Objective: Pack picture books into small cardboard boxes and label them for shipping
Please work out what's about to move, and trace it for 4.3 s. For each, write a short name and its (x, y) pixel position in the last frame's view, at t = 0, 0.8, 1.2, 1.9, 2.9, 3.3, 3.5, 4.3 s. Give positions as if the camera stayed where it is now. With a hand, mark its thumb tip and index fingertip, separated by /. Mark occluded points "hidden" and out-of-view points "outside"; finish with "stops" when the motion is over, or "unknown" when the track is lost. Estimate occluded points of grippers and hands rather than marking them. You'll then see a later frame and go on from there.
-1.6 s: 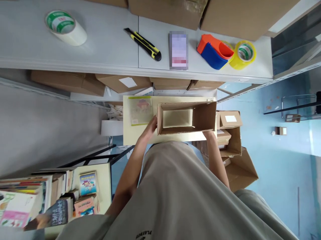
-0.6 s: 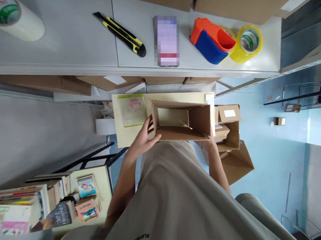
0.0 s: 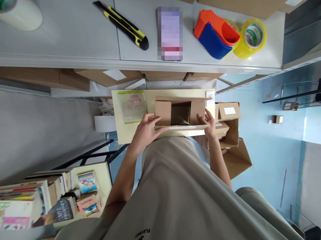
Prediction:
orange and blue tape dispenser: (217, 35) (217, 35) (217, 35) (217, 35) (217, 35) (214, 37) (213, 36) (176, 105)
left hand: (167, 129)/(162, 119) (165, 120)/(154, 94) (163, 118)/(155, 102) (158, 111)/(158, 109) (162, 107)/(161, 104) (202, 67)/(206, 59) (192, 83)/(196, 76) (165, 112)/(166, 105)
right hand: (199, 114)/(201, 106) (200, 114)/(198, 112) (196, 116)/(203, 107) (202, 112)/(203, 110) (205, 106)/(205, 103) (210, 51)/(219, 34) (205, 53)/(214, 43) (174, 117)/(180, 111)

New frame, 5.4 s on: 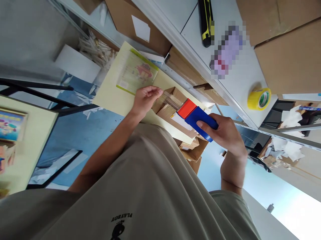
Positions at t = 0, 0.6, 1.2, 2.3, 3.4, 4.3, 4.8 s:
small cardboard box: (173, 112) (173, 112) (173, 112) (177, 118) (178, 120) (170, 118) (167, 117)
orange and blue tape dispenser: (197, 119) (205, 129) (190, 120) (191, 121) (186, 126) (215, 142) (194, 133)
left hand: (165, 89)/(159, 94) (158, 87)/(154, 92) (165, 95)/(162, 99) (168, 115)/(171, 108) (170, 108)/(166, 105) unknown
right hand: (195, 121)/(206, 129) (201, 130)/(214, 137) (185, 119)/(200, 128) (185, 119)/(201, 129) (185, 126)/(191, 129) (213, 143)/(220, 148) (196, 136)/(198, 135)

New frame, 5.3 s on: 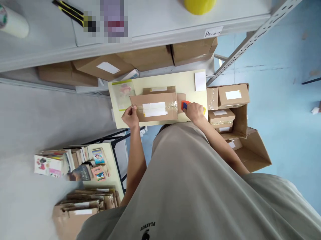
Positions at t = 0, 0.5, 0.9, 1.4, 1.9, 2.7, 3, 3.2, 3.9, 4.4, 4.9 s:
small cardboard box: (155, 107) (159, 107) (159, 107) (159, 107) (158, 98) (152, 97) (159, 99) (160, 99) (159, 95) (151, 95) (152, 96)
orange and blue tape dispenser: (188, 107) (187, 80) outside (159, 6) stops
left hand: (134, 106)/(135, 106) (139, 90)/(133, 80) (151, 46)/(150, 12) (128, 100)/(125, 95) (146, 101)/(141, 102) (131, 111)/(133, 107) (146, 118)/(149, 113) (142, 111)/(143, 105) (141, 112)/(140, 111) (138, 107)/(137, 98) (147, 118)/(147, 119)
right hand: (184, 109)/(187, 109) (183, 78)/(191, 86) (149, 18)/(157, 12) (165, 70)/(176, 60) (165, 98)/(170, 102) (174, 102)/(176, 102) (174, 108)/(177, 109) (179, 101)/(182, 98) (188, 97)/(184, 97) (170, 97)/(171, 93) (162, 78)/(159, 70)

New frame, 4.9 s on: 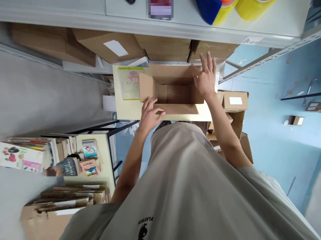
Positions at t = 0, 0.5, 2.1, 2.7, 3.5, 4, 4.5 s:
green-edged picture book: (130, 83) (130, 83) hidden (116, 49) (187, 87) (178, 96) (177, 96)
left hand: (164, 112)/(163, 113) (160, 109)/(160, 107) unknown
right hand: (188, 73)/(186, 65) (188, 71)/(189, 64) (189, 100)/(188, 98) (184, 72)/(180, 60) (190, 86)/(187, 85) (184, 94)/(183, 96) unknown

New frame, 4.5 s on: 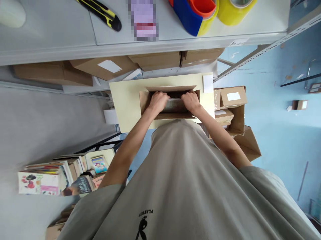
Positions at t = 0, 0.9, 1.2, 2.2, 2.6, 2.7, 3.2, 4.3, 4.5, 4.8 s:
small cardboard box: (171, 103) (171, 102) (171, 98) (177, 98) stops
green-edged picture book: (174, 105) (168, 97) (168, 97) hidden hidden hidden hidden hidden hidden hidden
left hand: (166, 100)/(170, 102) (164, 118)/(153, 100) (158, 103)/(142, 85) (157, 98)/(156, 97) (159, 100)/(160, 99) (158, 100)/(160, 99) (158, 99)/(159, 98) (158, 99)/(160, 99) (159, 100)/(160, 99) (163, 79)/(164, 74)

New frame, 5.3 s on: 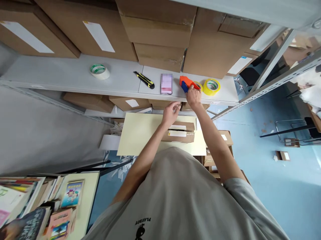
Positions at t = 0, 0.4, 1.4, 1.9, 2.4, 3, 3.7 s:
orange and blue tape dispenser: (190, 85) (181, 113) (165, 134) (163, 135) (169, 143) (182, 130) (171, 126)
left hand: (180, 106)/(181, 103) (179, 122)/(177, 121) (158, 132)/(158, 120) (152, 137)/(155, 130) (162, 135)/(163, 137) (161, 127)/(158, 130) (166, 129)/(164, 132)
right hand: (189, 92)/(190, 89) (180, 118)/(183, 119) (164, 142)/(172, 137) (166, 146)/(170, 140) (164, 145)/(176, 147) (175, 132)/(187, 133) (163, 126)/(177, 127)

